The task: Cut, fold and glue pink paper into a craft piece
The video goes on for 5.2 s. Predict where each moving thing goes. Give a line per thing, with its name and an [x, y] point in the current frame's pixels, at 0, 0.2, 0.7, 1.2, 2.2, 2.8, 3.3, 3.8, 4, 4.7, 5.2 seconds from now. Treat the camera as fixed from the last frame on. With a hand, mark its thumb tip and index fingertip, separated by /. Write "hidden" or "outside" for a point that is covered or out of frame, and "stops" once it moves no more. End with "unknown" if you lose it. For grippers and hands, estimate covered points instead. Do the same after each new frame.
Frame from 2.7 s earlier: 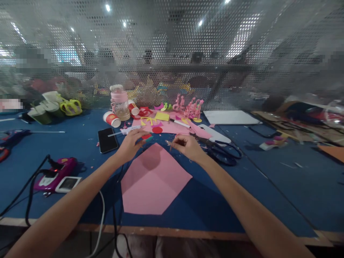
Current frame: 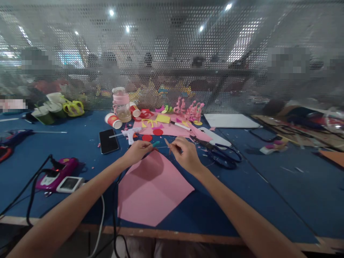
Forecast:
large pink paper sheet: [152, 189] [150, 190] [151, 191] [156, 201] stops
left hand: [156, 145]/[154, 151] [157, 151]/[156, 149] [160, 164]/[152, 141] [159, 163]/[159, 147] [162, 164]/[160, 148] [159, 163]/[160, 148] [160, 162]/[160, 148] [159, 160]/[160, 150] [160, 161]/[160, 157] [163, 163]/[161, 159] [163, 162]/[162, 158]
right hand: [169, 143]/[173, 154] [170, 142]/[173, 153] [177, 139]/[180, 144] [160, 153]/[165, 156] [167, 145]/[169, 151] [161, 151]/[164, 155] stops

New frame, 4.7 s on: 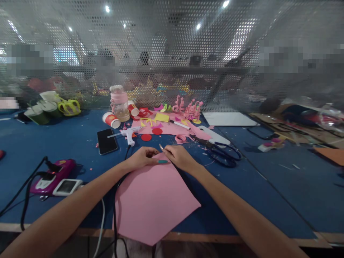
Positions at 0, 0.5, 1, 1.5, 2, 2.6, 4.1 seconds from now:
large pink paper sheet: [154, 200] [155, 201] [154, 201] [155, 202] [160, 197] [154, 190] [153, 181]
left hand: [163, 163]/[161, 159] [163, 162]/[162, 158] [161, 164]/[162, 159] [162, 162]/[158, 159] [158, 153]/[158, 147] [155, 154]/[155, 154] [154, 151]/[157, 151]
right hand: [162, 150]/[167, 157] [161, 152]/[166, 156] [161, 153]/[166, 161] [162, 149]/[169, 157] [161, 149]/[165, 155] [160, 152]/[153, 150] [162, 154]/[153, 144]

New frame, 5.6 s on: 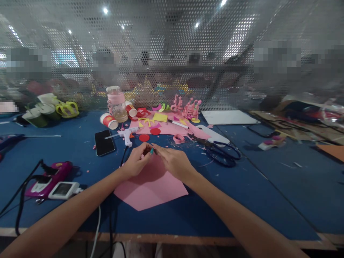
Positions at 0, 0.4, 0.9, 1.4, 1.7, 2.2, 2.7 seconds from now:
large pink paper sheet: [150, 183] [150, 183] [151, 189] [153, 188] [152, 188] [152, 201] [152, 201]
left hand: [151, 152]/[153, 152] [150, 152]/[153, 152] [148, 151]/[150, 151] [138, 142]/[138, 147] [145, 145]/[142, 148] [156, 164]/[151, 163] [156, 165]/[151, 164]
right hand: [161, 154]/[152, 145] [160, 154]/[151, 147] [157, 151]/[151, 148] [157, 149]/[155, 147] [157, 150]/[156, 148] [155, 150]/[159, 155] [157, 153]/[164, 157]

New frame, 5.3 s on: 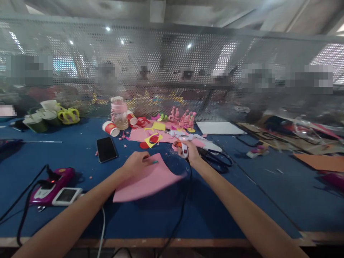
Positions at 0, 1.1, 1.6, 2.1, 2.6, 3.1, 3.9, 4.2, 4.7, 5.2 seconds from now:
white hot glue gun: [182, 140] [174, 141] [174, 140] [178, 140] [198, 133] [177, 143] [181, 139] [178, 140] [176, 142] [181, 137]
right hand: [180, 141]/[173, 143] [168, 145]/[172, 149] [170, 145]/[173, 150] [172, 145]/[175, 149] [188, 132]/[186, 141] [169, 146]/[172, 152] [176, 140]/[175, 146] [174, 145]/[172, 149] [173, 145]/[173, 154] [179, 136]/[179, 144]

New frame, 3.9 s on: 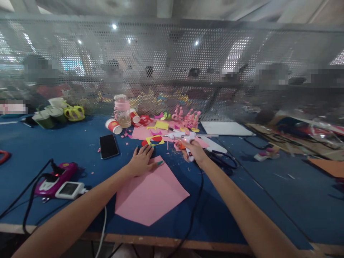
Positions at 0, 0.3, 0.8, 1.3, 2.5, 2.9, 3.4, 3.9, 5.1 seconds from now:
large pink paper sheet: [151, 192] [151, 192] [151, 192] [151, 192] [151, 192] [151, 192] [152, 190] [150, 179] [153, 179]
white hot glue gun: [182, 138] [179, 139] [177, 141] [182, 136] [199, 136] [201, 131] [182, 144] [181, 148] [177, 151]
left hand: [158, 161]/[155, 148] [144, 145]/[145, 147] [153, 149]/[151, 142] [154, 147]/[149, 144] unknown
right hand: [178, 139]/[176, 145] [176, 144]/[174, 148] [174, 144]/[174, 153] [181, 135]/[180, 143] [191, 135]/[189, 140] [192, 132]/[189, 139] [177, 144]/[178, 151] [175, 152]/[175, 159] [172, 156]/[173, 159]

